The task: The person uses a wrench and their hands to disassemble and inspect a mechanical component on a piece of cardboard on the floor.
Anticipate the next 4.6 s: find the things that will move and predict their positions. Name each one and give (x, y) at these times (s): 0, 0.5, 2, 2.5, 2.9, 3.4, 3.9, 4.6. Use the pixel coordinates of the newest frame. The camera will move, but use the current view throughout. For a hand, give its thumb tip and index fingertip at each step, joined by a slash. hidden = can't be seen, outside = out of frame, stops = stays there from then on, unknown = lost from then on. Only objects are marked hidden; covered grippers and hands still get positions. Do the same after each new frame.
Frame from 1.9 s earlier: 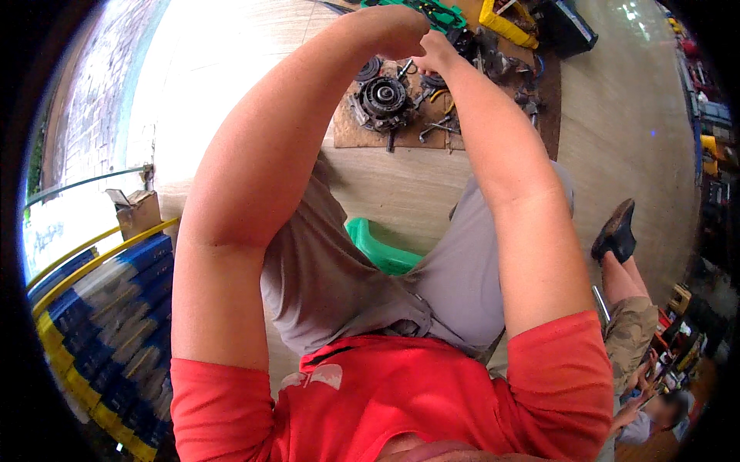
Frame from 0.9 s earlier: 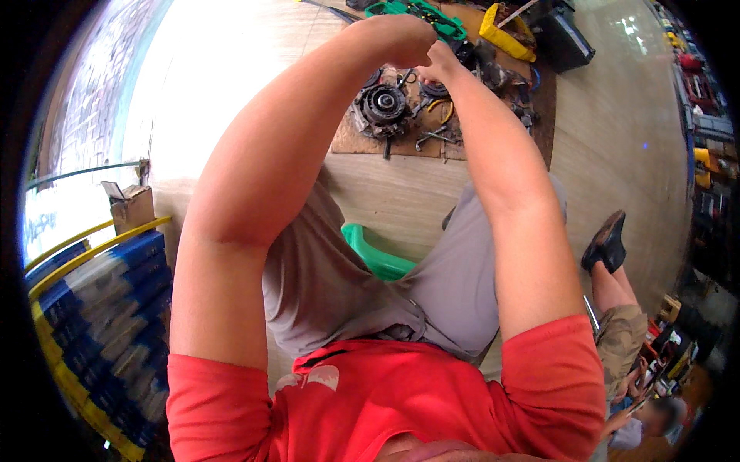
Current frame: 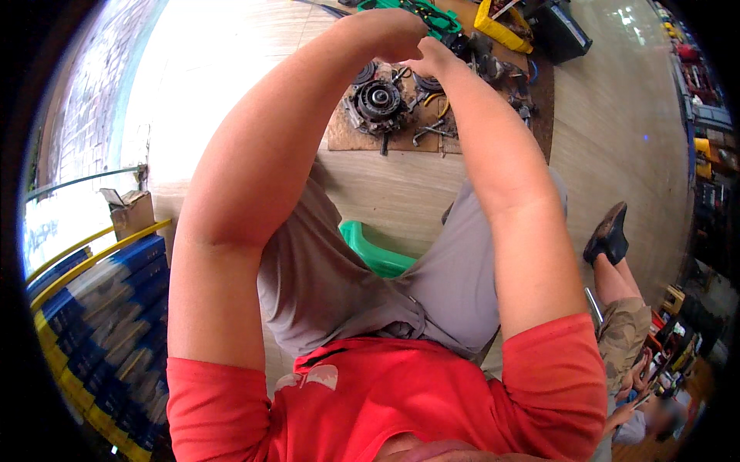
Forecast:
right hand: (403, 63)/(403, 51) (396, 77)/(396, 60) (417, 63)/(411, 58) (392, 64)/(389, 60) (382, 53)/(381, 50) (398, 59)/(393, 54) (409, 59)/(404, 57) (391, 70)/(393, 57)

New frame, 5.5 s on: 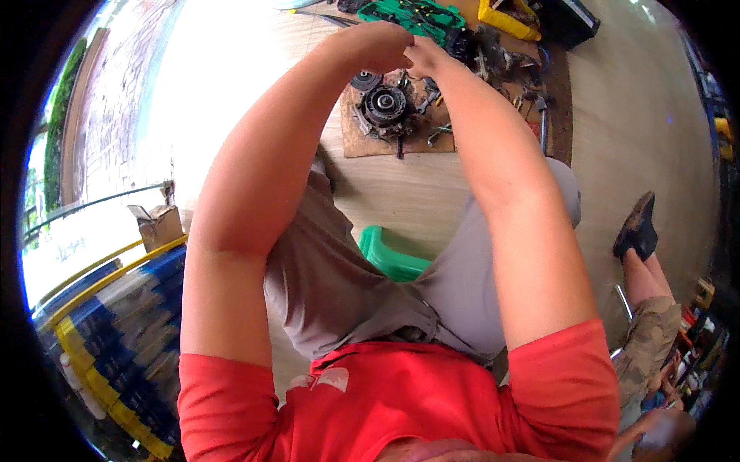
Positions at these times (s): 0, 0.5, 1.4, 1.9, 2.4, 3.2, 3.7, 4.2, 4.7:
left hand: (405, 64)/(409, 45) (399, 67)/(396, 55) (382, 66)/(392, 64) (375, 70)/(384, 61) (400, 64)/(402, 45) (399, 62)/(395, 51) (376, 69)/(389, 61) (392, 60)/(396, 44) (383, 63)/(397, 44)
right hand: (391, 49)/(389, 48) (407, 66)/(404, 58) (390, 77)/(392, 65) (394, 68)/(389, 60) (399, 59)/(400, 55) (401, 68)/(408, 56) (390, 75)/(398, 57) (404, 67)/(401, 66) (412, 65)/(417, 66)

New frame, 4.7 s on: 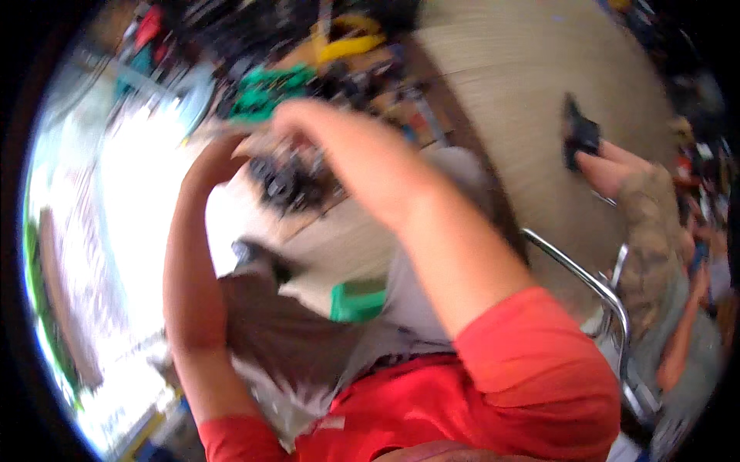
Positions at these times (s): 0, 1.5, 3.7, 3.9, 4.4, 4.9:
left hand: (250, 159)/(253, 136) (289, 176)/(269, 164) (289, 174)/(278, 171) stops
right hand: (276, 143)/(283, 140) (332, 68)/(335, 63) (284, 167)/(287, 163) (282, 165)/(282, 162) (282, 169)/(287, 163) (280, 167)/(291, 164)

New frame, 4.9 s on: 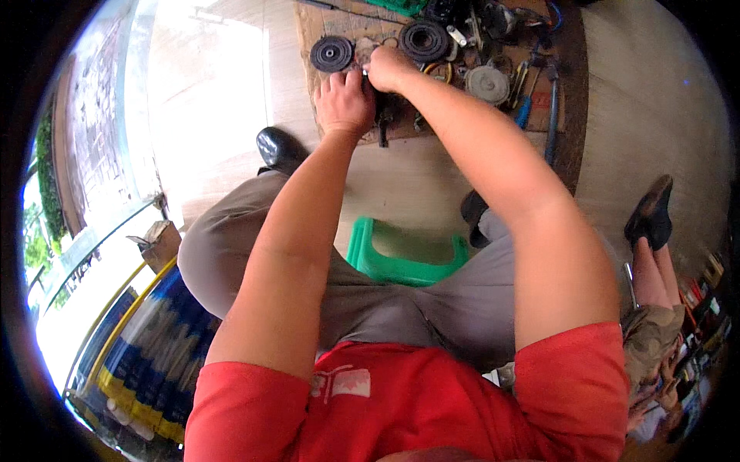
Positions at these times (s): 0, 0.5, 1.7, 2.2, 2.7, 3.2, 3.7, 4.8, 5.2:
small silver wrench: (367, 72) (366, 62) (367, 68) (358, 69) (367, 64) (375, 60) (371, 69) (372, 72) (357, 52)

